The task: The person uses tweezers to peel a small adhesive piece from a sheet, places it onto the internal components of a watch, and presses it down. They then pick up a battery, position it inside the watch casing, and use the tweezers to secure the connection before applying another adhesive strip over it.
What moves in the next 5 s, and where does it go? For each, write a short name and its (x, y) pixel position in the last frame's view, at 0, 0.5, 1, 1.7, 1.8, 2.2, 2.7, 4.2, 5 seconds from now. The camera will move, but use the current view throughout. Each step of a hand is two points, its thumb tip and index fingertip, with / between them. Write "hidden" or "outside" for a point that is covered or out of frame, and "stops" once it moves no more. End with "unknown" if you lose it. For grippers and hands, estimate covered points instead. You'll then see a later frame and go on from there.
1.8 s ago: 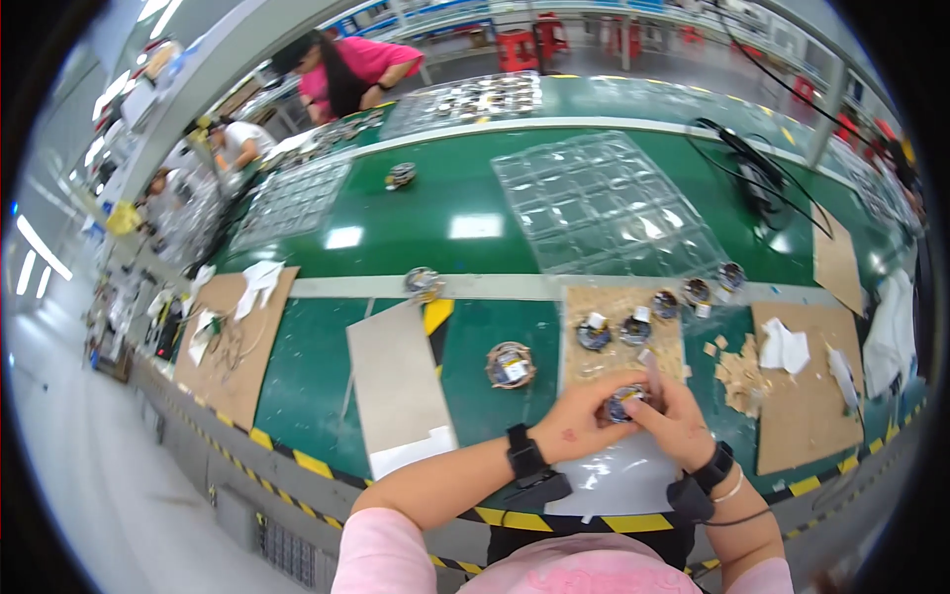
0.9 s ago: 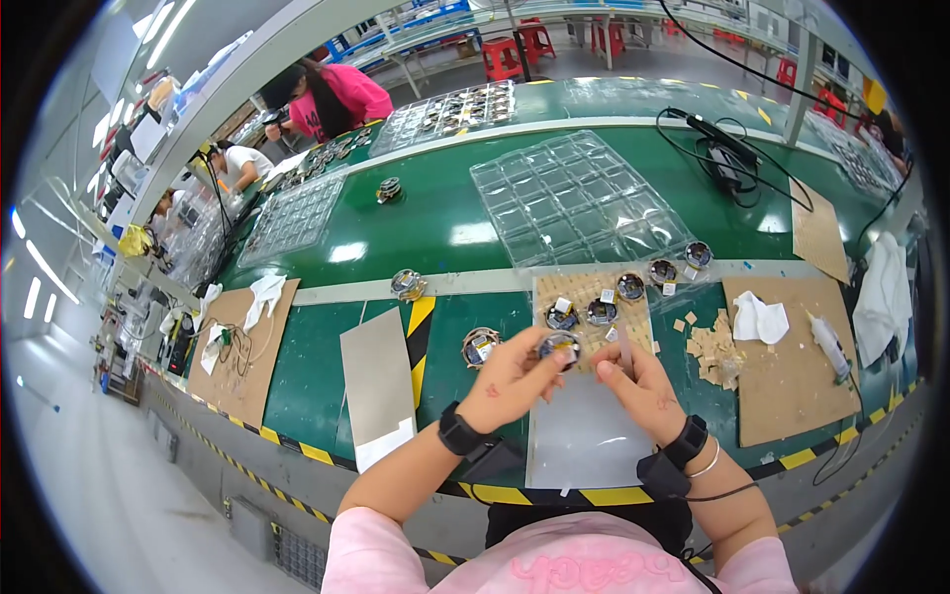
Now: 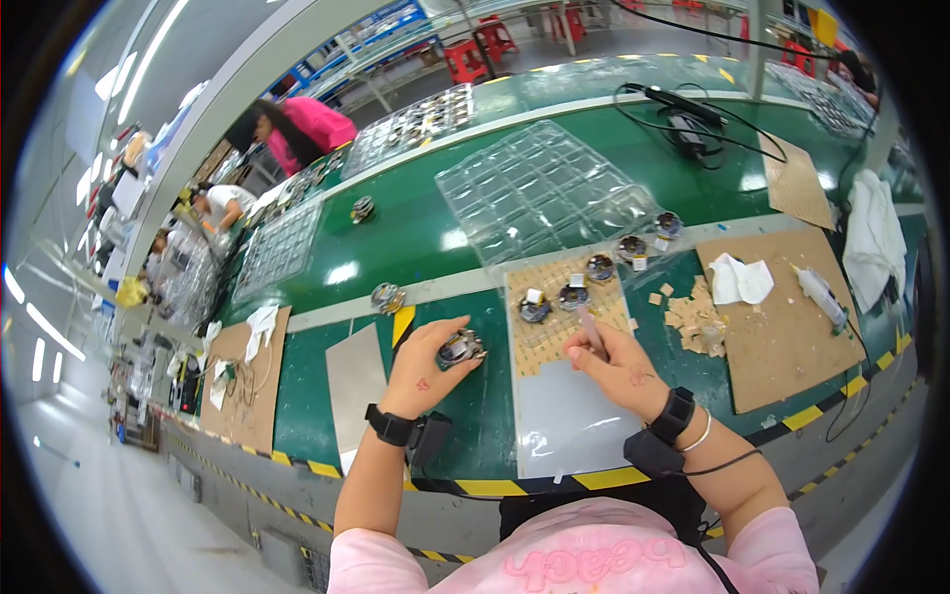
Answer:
metal tweezers: (592, 334) (579, 338) (581, 344) (585, 335) (584, 334) (583, 338) (583, 343) (622, 339) (601, 339)
round watch case with battery: (457, 347) (447, 345) (447, 345) (450, 344) (449, 342) (451, 300) (449, 285) stops
stack of round watch cases: (469, 353) (469, 353) (469, 353) (459, 352) (456, 350) (457, 309) (456, 296) stops
long gray backing sheet with white film: (358, 389) (358, 389) (358, 389) (358, 389) (358, 389) (358, 389) (358, 389) (385, 350) (396, 345)
left hand: (468, 361)/(462, 320) (403, 401)/(381, 348) (409, 427)/(388, 390) (463, 377)/(435, 333) (466, 368)/(442, 335) (465, 326)/(447, 308) (446, 329)/(434, 305) (423, 409)/(409, 371) (419, 398)/(420, 363)

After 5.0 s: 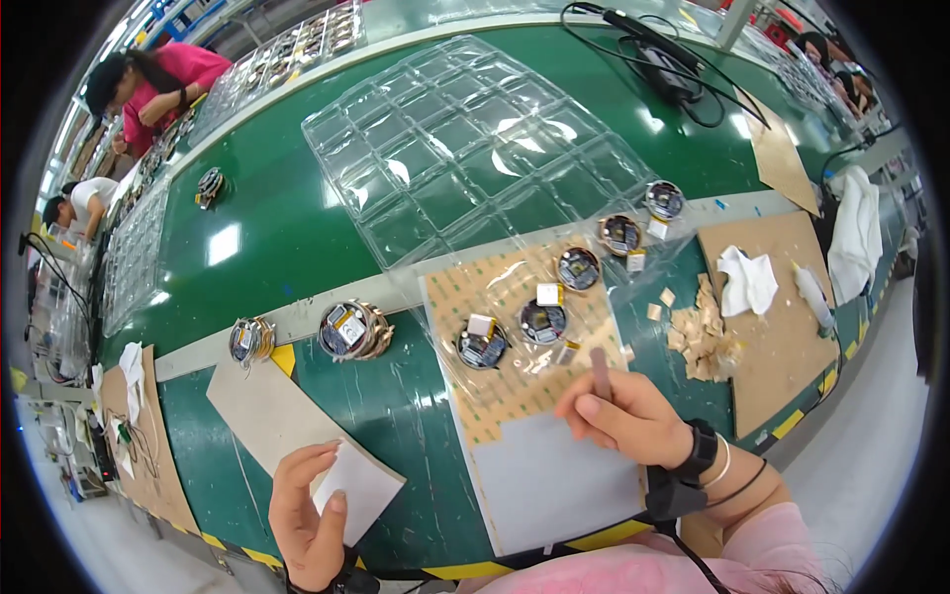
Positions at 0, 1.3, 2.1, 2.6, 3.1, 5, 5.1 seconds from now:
metal tweezers: (601, 386) (577, 390) (643, 398) (617, 409) (618, 396) (574, 441) (571, 433)
round watch case with battery: (481, 345) (456, 343) (514, 413) (520, 425) (513, 418) (471, 423) (471, 417)
left hand: (352, 498)/(334, 447) (470, 359)/(452, 340) (543, 439)/(527, 386) (544, 456)/(531, 398) (537, 449)/(518, 390) (496, 441)/(480, 391) (500, 436)/(483, 383)
right hand: (580, 399)/(558, 411) (567, 370)/(541, 400) (611, 403)/(614, 389) (586, 425)/(565, 405) (586, 406)/(559, 397) (533, 450)/(548, 434) (532, 444)/(548, 430)

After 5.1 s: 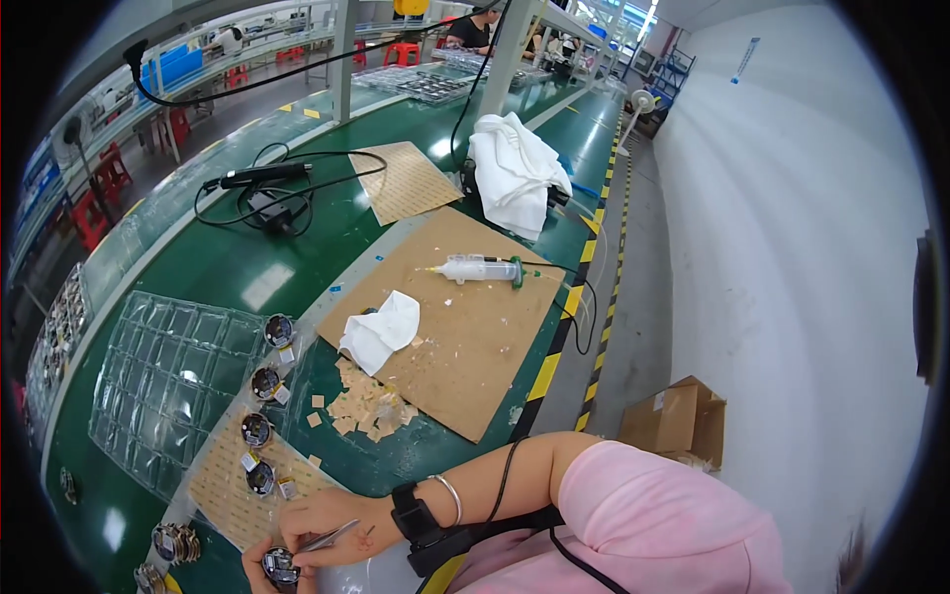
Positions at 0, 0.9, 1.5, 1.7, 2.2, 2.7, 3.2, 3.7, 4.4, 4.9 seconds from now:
metal tweezers: (325, 539) (336, 527) (327, 522) (324, 516) (321, 516) (328, 527) (320, 517) (321, 521) (351, 560) (354, 563)
round watch case with battery: (281, 566) (295, 562) (300, 566) (300, 567) (301, 568) stops
left hand: (308, 567)/(268, 541) (321, 564)/(278, 537) (326, 566)/(284, 540) (328, 569)/(285, 540) (331, 572)/(286, 541) (326, 569)/(285, 542) (336, 577)/(294, 545) (335, 581)/(293, 548) (322, 571)/(279, 550) (323, 570)/(288, 548)
right hand: (303, 561)/(305, 547) (314, 548)/(307, 540) (315, 548)/(309, 540) (312, 545)/(309, 539) (312, 546)/(310, 540) (317, 553)/(307, 546) (314, 546)/(317, 541) (324, 559)/(325, 550) (335, 575)/(317, 568) (334, 576)/(317, 568)

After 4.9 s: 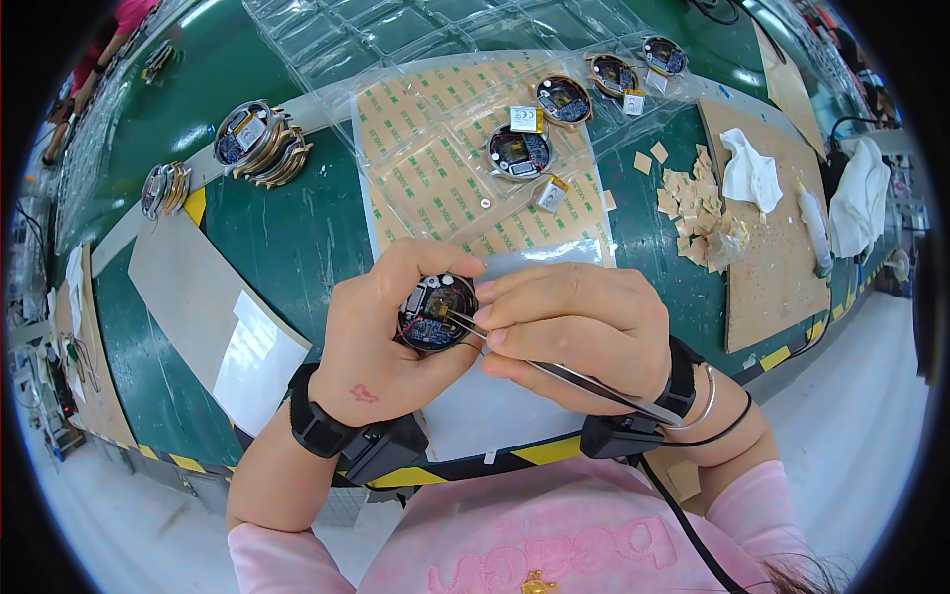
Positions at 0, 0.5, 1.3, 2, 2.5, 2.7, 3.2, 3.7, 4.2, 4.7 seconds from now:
metal tweezers: (564, 373) (541, 387) (529, 394) (544, 389) (525, 395) (524, 397) (540, 398) (452, 336) (532, 402) (572, 398)
left hand: (472, 329)/(468, 266) (468, 325)/(461, 265) (474, 321)/(448, 260) (466, 323)/(456, 265) (478, 322)/(446, 261) (480, 322)/(446, 261) (469, 324)/(442, 263) (483, 331)/(452, 267) (482, 326)/(444, 263) (479, 323)/(462, 267)
right hand: (496, 356)/(504, 337) (488, 358)/(488, 346) (477, 366)/(474, 356) (478, 363)/(487, 345) (476, 365)/(474, 358) (473, 366)/(471, 360) (472, 370)/(479, 350) (476, 367)/(477, 358) (476, 366)/(481, 355) (486, 327)/(494, 309)

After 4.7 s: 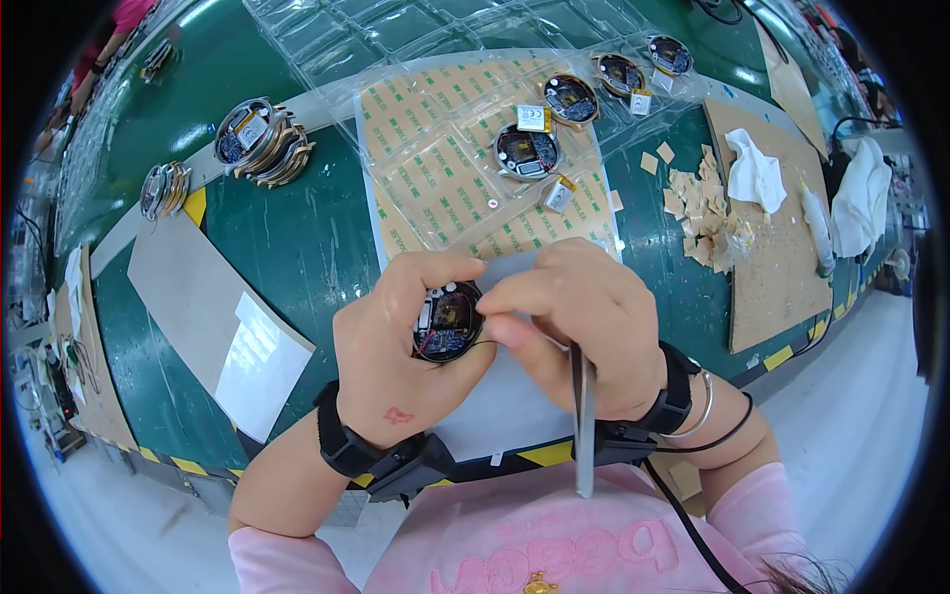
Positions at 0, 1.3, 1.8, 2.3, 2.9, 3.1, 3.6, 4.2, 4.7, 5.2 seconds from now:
metal tweezers: (582, 401) (587, 330) (675, 323) (779, 288) (766, 262) (779, 254) (751, 262) (817, 276) (634, 349) (581, 391)
left hand: (486, 325)/(470, 269) (495, 336)/(488, 290) (502, 340)/(489, 278) (488, 329)/(468, 275) (494, 326)/(475, 271) (495, 325)/(478, 271) (492, 330)/(477, 274) (503, 328)/(490, 271) (505, 339)/(495, 280) (491, 348)/(492, 283)
right hand: (494, 330)/(503, 312) (534, 282)/(550, 276) (570, 248)/(584, 240) (737, 242)/(747, 243) (755, 244)/(750, 232) (763, 234)/(763, 222) (736, 244)/(738, 231) (809, 245)/(787, 237) (582, 371)/(597, 341) (541, 367)/(535, 353)

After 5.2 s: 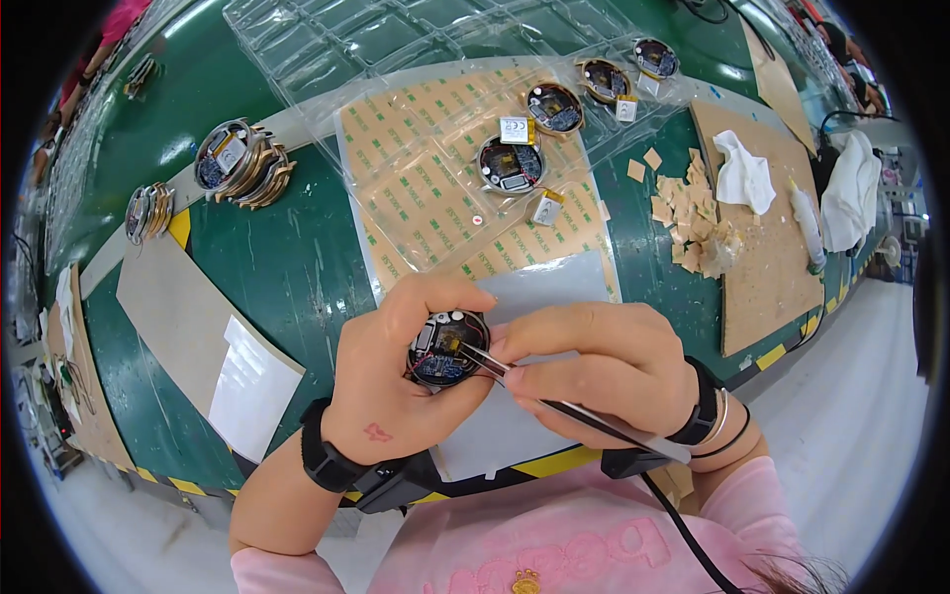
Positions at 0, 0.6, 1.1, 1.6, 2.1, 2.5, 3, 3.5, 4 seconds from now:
metal tweezers: (572, 407) (514, 402) (512, 409) (538, 424) (530, 426) (542, 422) (530, 432) (532, 439) (545, 435)
round watch case with battery: (447, 347) (440, 347) (435, 350) (439, 354) (435, 356) (441, 360) (435, 362) stops
left hand: (480, 365)/(479, 302) (474, 364)/(473, 297) (474, 365)/(465, 298) (473, 366)/(472, 303) (475, 369)/(463, 302) (477, 375)/(474, 310) (479, 371)/(464, 307) stops
right hand: (530, 384)/(524, 372) (517, 390)/(511, 392) (512, 393)/(507, 396) (518, 390)/(505, 392) (509, 393)/(503, 397) (514, 396)/(508, 395) (508, 406)/(503, 410) (504, 408)/(503, 412) (507, 403)/(509, 402)

